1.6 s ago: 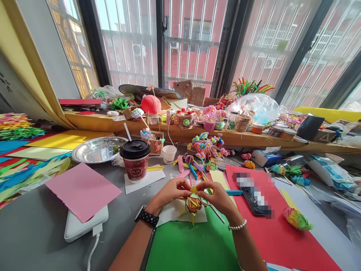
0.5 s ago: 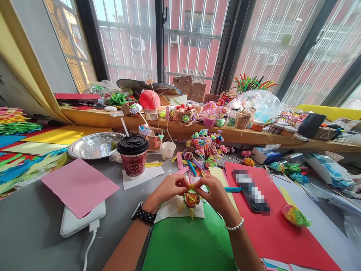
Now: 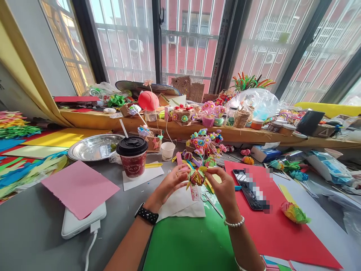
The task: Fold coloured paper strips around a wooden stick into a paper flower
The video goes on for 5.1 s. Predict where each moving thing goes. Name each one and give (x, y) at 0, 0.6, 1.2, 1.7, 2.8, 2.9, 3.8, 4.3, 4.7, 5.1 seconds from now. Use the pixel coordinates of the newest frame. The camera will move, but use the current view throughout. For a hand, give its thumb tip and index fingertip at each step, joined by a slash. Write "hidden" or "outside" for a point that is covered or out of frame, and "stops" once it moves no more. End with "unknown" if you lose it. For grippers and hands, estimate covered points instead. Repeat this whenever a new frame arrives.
multicoloured folded paper flower: (196, 176) (195, 179) (194, 175) (196, 176) (187, 173) (187, 173) (189, 172) (188, 172) (191, 173) (192, 178)
left hand: (188, 173)/(189, 165) (198, 184)/(194, 169) (193, 171)/(193, 168) (196, 175)/(191, 168) (189, 171)/(189, 162) (189, 171)/(189, 162) (189, 170)/(182, 157) (194, 180)/(191, 163) (194, 183)/(194, 164) (196, 189)/(198, 169)
right hand: (206, 173)/(205, 172) (204, 174)/(201, 172) (203, 174)/(202, 169) (205, 173)/(203, 169) (203, 181)/(192, 170) (203, 182)/(192, 169) (202, 171)/(193, 165) (200, 173)/(193, 165) (207, 168)/(197, 168) (199, 175)/(197, 182)

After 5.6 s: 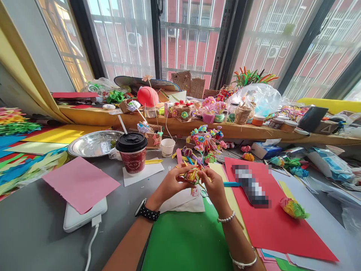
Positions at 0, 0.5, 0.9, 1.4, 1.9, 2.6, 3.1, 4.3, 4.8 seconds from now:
multicoloured folded paper flower: (192, 175) (192, 173) (188, 173) (184, 180) (186, 181) (187, 179) (188, 178) stops
thin wooden stick: hidden hidden hidden (219, 192) (202, 175) (197, 186) (206, 186) (205, 191) (205, 187)
left hand: (196, 186)/(198, 166) (193, 184)/(195, 165) (191, 184)/(193, 167) (190, 191)/(190, 172) (188, 188)/(190, 167) (186, 182)/(188, 182) stops
right hand: (199, 171)/(200, 181) (200, 170)/(201, 178) (202, 170)/(200, 175) (216, 184)/(218, 186) (205, 175)/(206, 175) (192, 185)/(192, 184) (191, 184)/(190, 185) stops

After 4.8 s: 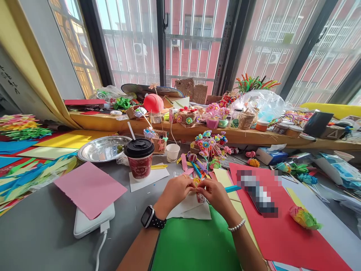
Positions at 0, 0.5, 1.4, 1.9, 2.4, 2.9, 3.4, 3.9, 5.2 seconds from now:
multicoloured folded paper flower: (196, 184) (200, 185) (204, 177) (197, 180) (196, 177) (193, 177) stops
thin wooden stick: (213, 193) (212, 194) (217, 191) (199, 190) (198, 187) stops
left hand: (193, 188)/(195, 189) (195, 191)/(198, 193) (189, 172)/(188, 163) (192, 172)/(195, 165) (193, 173)/(194, 164) (189, 170)/(193, 166) (189, 169)/(194, 168) (191, 171)/(196, 170) (188, 169)/(194, 162)
right hand: (198, 187)/(198, 191) (199, 189)/(204, 195) (202, 185)/(206, 188) (197, 190)/(201, 192) (196, 187)/(199, 188) stops

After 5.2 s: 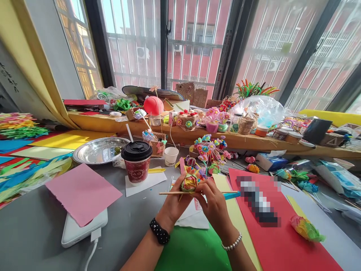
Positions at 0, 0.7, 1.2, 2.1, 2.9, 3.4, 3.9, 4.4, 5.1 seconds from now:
multicoloured folded paper flower: (192, 181) (187, 183) (189, 183) (197, 172) (195, 184) (199, 188) (201, 206) (203, 208) (201, 216)
thin wooden stick: (196, 193) (202, 182) (206, 186) (206, 185) (207, 182) (206, 183) (207, 194) (209, 192) (209, 190)
left hand: (187, 174)/(193, 167) (184, 173)/(187, 169) (183, 170)/(192, 169) (191, 179)/(193, 172) (202, 191)/(206, 184) (199, 188)/(202, 188) (201, 194)/(201, 195) (202, 196)/(205, 196) (200, 201)/(198, 202)
right hand: (195, 191)/(195, 194) (206, 186)/(204, 187) (205, 186)/(203, 188) (205, 184)/(204, 188) (208, 185)/(208, 192) (204, 186)/(204, 190) (205, 195)/(196, 186) (203, 192)/(202, 195) (202, 198)/(202, 199)

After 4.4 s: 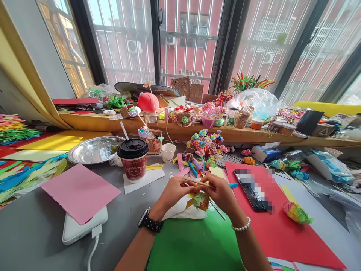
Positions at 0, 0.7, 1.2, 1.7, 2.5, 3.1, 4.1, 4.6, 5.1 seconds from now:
multicoloured folded paper flower: (200, 200) (198, 208) (197, 206) (197, 206) (197, 206) (196, 208) (198, 188) (197, 188) (195, 179)
thin wooden stick: (205, 185) (206, 183) (203, 185) (202, 185) (202, 185) (200, 186) (214, 177) (209, 177) (210, 178)
left hand: (199, 189)/(201, 189) (197, 194)/(195, 195) (195, 193)/(192, 194) (195, 192)/(192, 193) (194, 196)/(192, 195) (192, 199)/(192, 195) (201, 189)/(198, 180) (199, 186)/(196, 176) (203, 185)/(198, 168)
right hand: (199, 186)/(199, 188) (198, 191)/(199, 192) (196, 190)/(196, 192) (197, 193)/(196, 193) (196, 193)/(197, 195) (196, 195)/(194, 197) (203, 178)/(202, 177) (203, 180)/(201, 182) (207, 181)/(199, 172)

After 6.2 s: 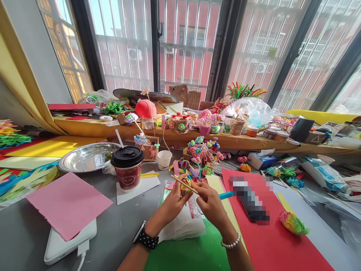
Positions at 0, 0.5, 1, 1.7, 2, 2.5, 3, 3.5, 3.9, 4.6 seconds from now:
multicoloured folded paper flower: (187, 187) (181, 192) (182, 189) (185, 196) (187, 195) (188, 189) (189, 189) (190, 189) stops
thin wooden stick: (195, 191) (197, 189) (199, 192) (198, 203) (201, 199) (212, 193) (213, 196) (214, 200) (214, 205) (216, 208)
left hand: (192, 192)/(188, 175) (191, 198)/(189, 180) (189, 204)/(189, 188) (189, 208)/(191, 192) (186, 205)/(191, 187) (189, 198)/(192, 198) (188, 194)/(191, 194) (188, 193)/(189, 195) (189, 197)/(191, 199) (190, 198)/(190, 200)
right hand: (200, 199)/(186, 184) (199, 187)/(194, 196) (196, 196)/(195, 196) (193, 204)/(194, 204) (195, 201)/(196, 202) (193, 196)/(194, 198) (193, 195)/(191, 196) (192, 194)/(191, 197) (193, 193)/(194, 199) (192, 196)/(192, 202)

